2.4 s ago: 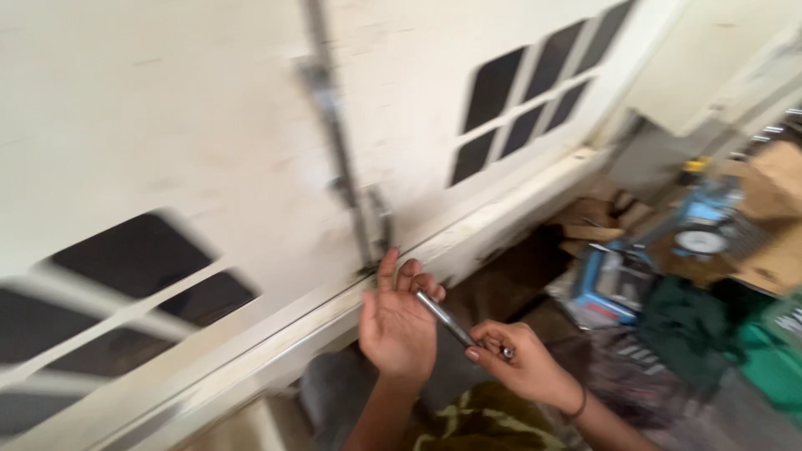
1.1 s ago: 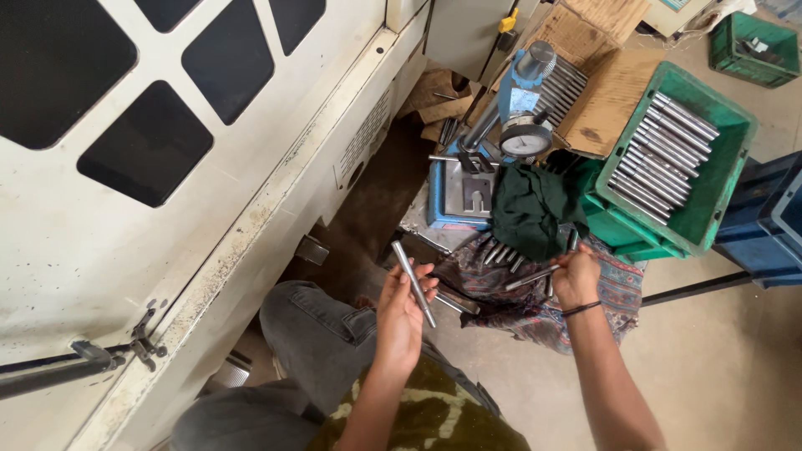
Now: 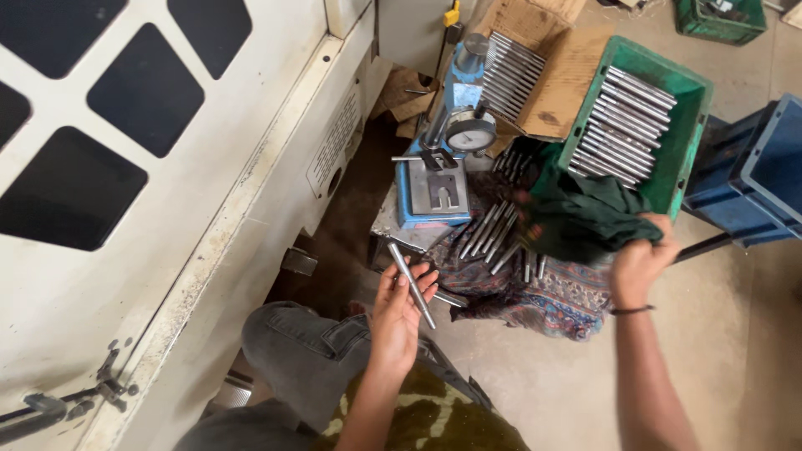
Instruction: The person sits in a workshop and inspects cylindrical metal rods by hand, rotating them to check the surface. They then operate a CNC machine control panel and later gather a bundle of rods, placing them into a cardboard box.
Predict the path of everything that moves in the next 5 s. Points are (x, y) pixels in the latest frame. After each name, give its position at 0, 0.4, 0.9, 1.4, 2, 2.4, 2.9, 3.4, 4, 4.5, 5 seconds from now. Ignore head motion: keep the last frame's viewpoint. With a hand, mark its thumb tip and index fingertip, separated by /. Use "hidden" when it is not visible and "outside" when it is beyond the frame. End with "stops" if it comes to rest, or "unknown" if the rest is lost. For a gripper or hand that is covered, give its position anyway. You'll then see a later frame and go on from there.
polished steel rod: (412, 286) (421, 287) (425, 290) (403, 299) (384, 331) (394, 329) (397, 329) (399, 330) (403, 329) (402, 334) (409, 331)
dark green cloth: (586, 218) (597, 245) (594, 249) (575, 273) stops
left hand: (401, 278)/(407, 263) (412, 279)/(417, 264) (416, 280)/(423, 262) (386, 293)/(395, 267) (363, 347)/(368, 285) (367, 353)/(376, 296) (369, 357)/(379, 297) (371, 364)/(378, 295) (370, 364)/(384, 300) (363, 370)/(382, 305) (373, 367)/(390, 307)
right hand: (640, 226)/(628, 229) (561, 255)/(580, 231) (559, 238)/(568, 240) (416, 304)/(404, 294) (418, 337)/(391, 332) (426, 344)/(399, 310) (430, 348)/(408, 307) (437, 346)/(407, 314) (442, 337)/(399, 334) (441, 339)/(401, 322) (447, 337)/(412, 325)

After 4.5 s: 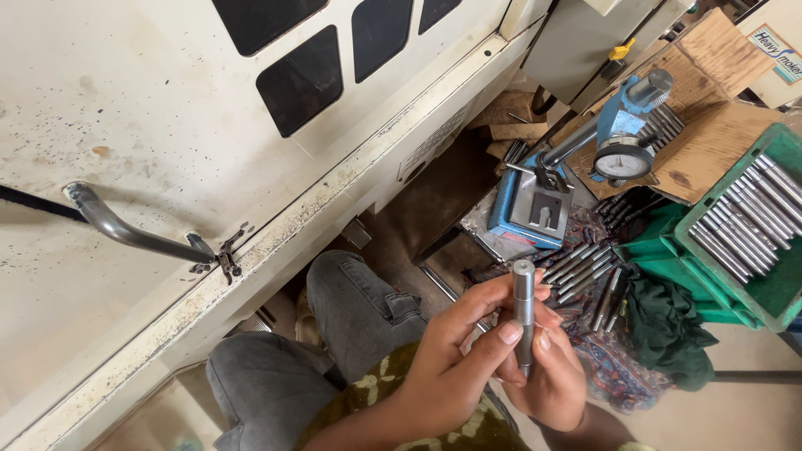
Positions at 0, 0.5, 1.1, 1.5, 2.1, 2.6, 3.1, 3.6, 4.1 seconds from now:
polished steel rod: (524, 314) (527, 315) (523, 313) (522, 274) (490, 248) (479, 254) (483, 257) (490, 256) (500, 263)
left hand: (511, 325)/(531, 277) (515, 328)/(532, 283) (503, 309)/(503, 269) (504, 280)/(504, 250) (475, 263)/(476, 240) (471, 266)/(459, 264) (469, 261)/(459, 261) (482, 272)/(471, 257) (497, 283)/(478, 271)
right hand: (547, 336)/(503, 308) (549, 337)/(510, 316) (546, 319)/(509, 328) (545, 285)/(509, 288) (510, 255)/(478, 261) (496, 259)/(472, 274) (501, 261)/(470, 268) (510, 263)/(477, 272) (523, 269)/(486, 285)

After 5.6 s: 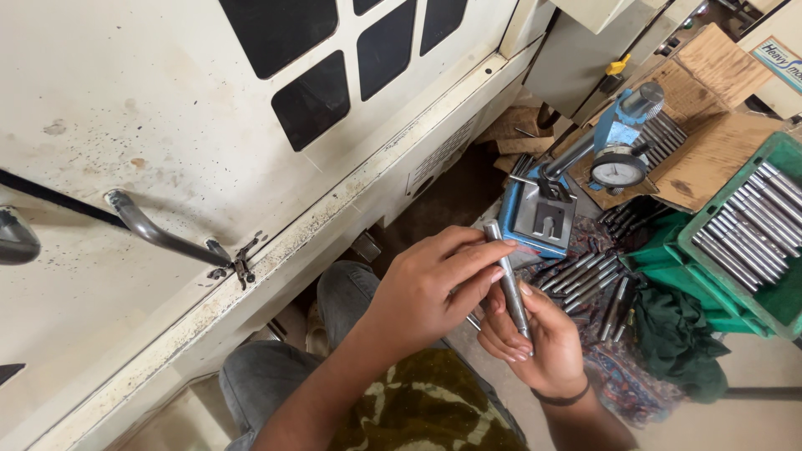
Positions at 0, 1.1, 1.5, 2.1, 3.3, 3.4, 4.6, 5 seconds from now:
left hand: (495, 272)/(510, 244) (500, 274)/(504, 247) (499, 278)/(503, 247) (494, 272)/(502, 248) (494, 274)/(501, 249) (492, 274)/(500, 250) (490, 276)/(497, 248) (486, 277)/(494, 248)

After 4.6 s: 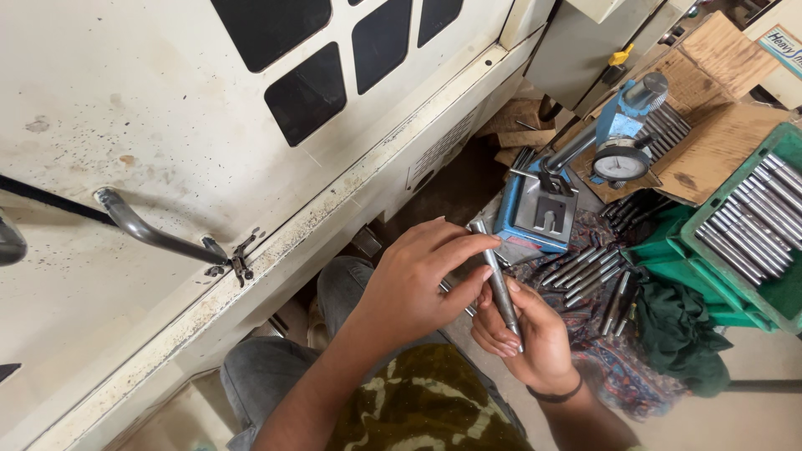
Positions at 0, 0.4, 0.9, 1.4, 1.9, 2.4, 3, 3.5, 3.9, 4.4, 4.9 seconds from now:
polished steel rod: (497, 283) (496, 281) (501, 280) (500, 278) (496, 275) (488, 269) (486, 268) (491, 266) (499, 277) (495, 269) (496, 276)
left hand: (487, 272)/(493, 242) (483, 272)/(490, 243) (483, 268)/(497, 238) (483, 270)/(480, 249) (482, 281)/(483, 260) (472, 274)/(473, 260) (466, 276)/(461, 264) (450, 260)/(450, 255) (472, 265)/(471, 254) (484, 273)/(483, 260) (474, 269)/(472, 263)
right hand: (513, 278)/(487, 303) (514, 278)/(489, 301) (515, 275)/(491, 298) (524, 280)/(487, 293) (509, 285)/(486, 276) (495, 288)/(490, 271) (487, 281)/(494, 266) (509, 277)/(485, 272) (518, 273)/(488, 292) (502, 284)/(483, 284) (512, 277)/(481, 287)

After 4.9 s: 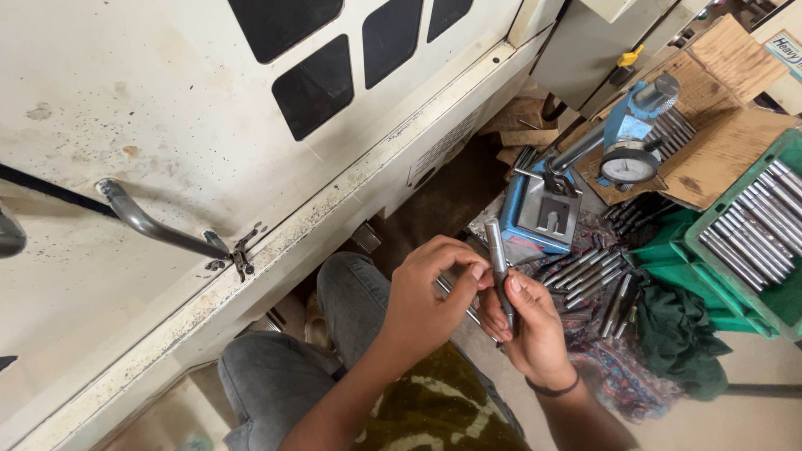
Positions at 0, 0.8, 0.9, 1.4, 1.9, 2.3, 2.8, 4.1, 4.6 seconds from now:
polished steel rod: (501, 276) (502, 274) (503, 276) (518, 267) (516, 273) (509, 276) (507, 279) (501, 286) (500, 287)
left hand: (480, 269)/(479, 263) (484, 275)/(481, 271) (483, 274)/(481, 270) (473, 281)/(474, 274) (468, 259)/(480, 244) (493, 279)/(493, 272) (486, 279)/(486, 276) (490, 285)/(487, 226) (485, 286)/(493, 230)
right hand: (517, 278)/(485, 287) (519, 278)/(487, 282) (523, 275)/(487, 282) (528, 266)/(519, 309) (522, 273)/(524, 316) (524, 271)/(504, 317) (513, 274)/(519, 326) (516, 287)/(502, 315) (515, 286)/(496, 311)

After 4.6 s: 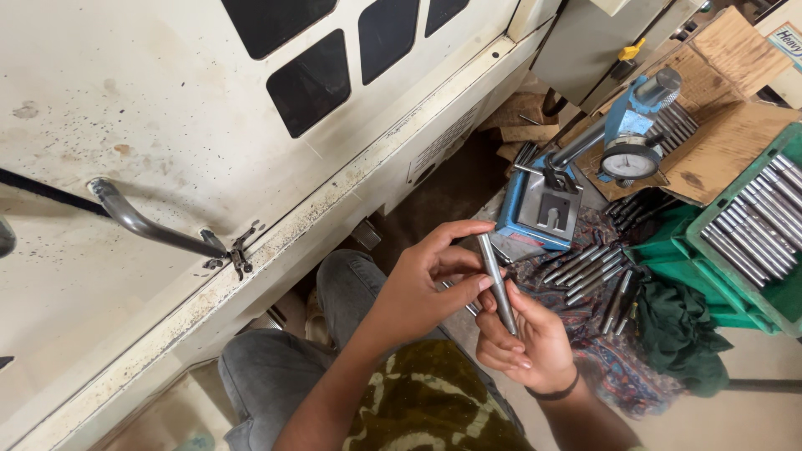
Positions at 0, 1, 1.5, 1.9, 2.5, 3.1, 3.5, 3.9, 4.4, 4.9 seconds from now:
polished steel rod: (499, 284) (486, 286) (496, 280) (500, 278) (511, 278) (587, 224) (554, 251) (554, 259) (536, 293) (516, 284)
flat metal snap gauge: (554, 212) (554, 212) (554, 212) (554, 212) (554, 212) (554, 212) (554, 219) (550, 226) (478, 280) (476, 290)
left hand: (484, 284)/(492, 227) (480, 283)/(477, 239) (432, 242)/(437, 216) (459, 238)/(470, 234) (491, 267)/(492, 264) (480, 269)/(474, 264) (487, 255)/(482, 253) (490, 250)/(489, 240) (460, 263)/(474, 275) (467, 261)/(479, 284)
right hand: (514, 283)/(495, 309) (504, 288)/(468, 264) (512, 282)/(483, 290) (518, 277)/(489, 287) (524, 288)/(521, 275) (571, 216)/(581, 220) (545, 247)/(558, 214) (547, 241)/(553, 235) (534, 281)/(519, 276) (534, 280)/(529, 274)

